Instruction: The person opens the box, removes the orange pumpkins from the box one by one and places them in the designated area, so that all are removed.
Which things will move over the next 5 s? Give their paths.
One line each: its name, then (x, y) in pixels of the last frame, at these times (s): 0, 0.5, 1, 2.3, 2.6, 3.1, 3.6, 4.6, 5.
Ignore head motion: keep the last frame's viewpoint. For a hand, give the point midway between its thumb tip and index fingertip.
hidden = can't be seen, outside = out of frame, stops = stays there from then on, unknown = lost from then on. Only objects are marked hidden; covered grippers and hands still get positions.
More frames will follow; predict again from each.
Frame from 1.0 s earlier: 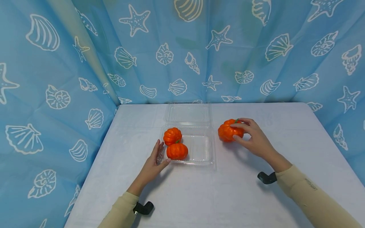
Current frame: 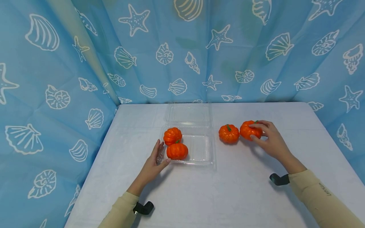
right hand: (251, 131) (248, 133) (247, 132) (246, 129) (240, 130) (226, 133) (211, 135) (191, 140) (184, 142)

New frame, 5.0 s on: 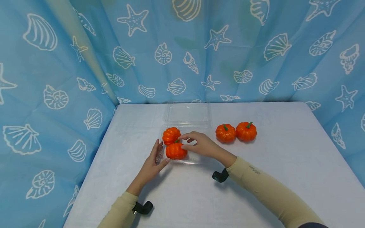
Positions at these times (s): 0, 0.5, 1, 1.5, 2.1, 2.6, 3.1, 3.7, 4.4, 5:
orange toy pumpkin: (176, 151) (176, 151) (178, 151) (189, 150) (192, 148) (192, 147) (194, 145) (200, 142) (208, 140) (225, 142)
right hand: (183, 142) (178, 145) (181, 148) (191, 148) (195, 147) (195, 147) (197, 145) (203, 142) (212, 142) (228, 144)

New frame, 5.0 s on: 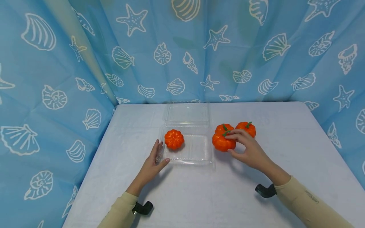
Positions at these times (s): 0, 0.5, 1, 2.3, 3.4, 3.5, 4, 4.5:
right hand: (228, 144) (232, 148) (231, 148) (232, 149) (227, 141) (225, 141) (215, 132) (202, 125)

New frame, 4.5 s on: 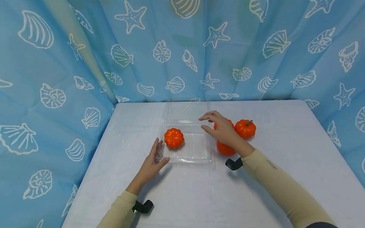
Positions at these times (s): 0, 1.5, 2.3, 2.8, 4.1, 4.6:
orange toy pumpkin: (174, 138) (174, 138) (176, 141) (178, 143) (184, 149) (186, 141)
right hand: (202, 124) (177, 129) (179, 135) (182, 138) (184, 144) (188, 139)

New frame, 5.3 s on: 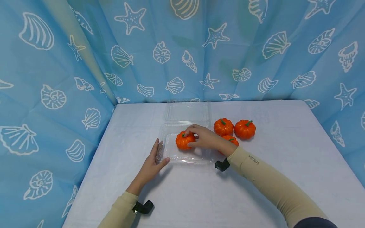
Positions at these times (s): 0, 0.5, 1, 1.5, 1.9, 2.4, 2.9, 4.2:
orange toy pumpkin: (185, 141) (186, 141) (188, 140) (192, 137) (196, 137) (204, 135) (216, 133) (251, 140)
right hand: (189, 140) (190, 141) (192, 141) (197, 139) (201, 139) (209, 138) (221, 136) (255, 142)

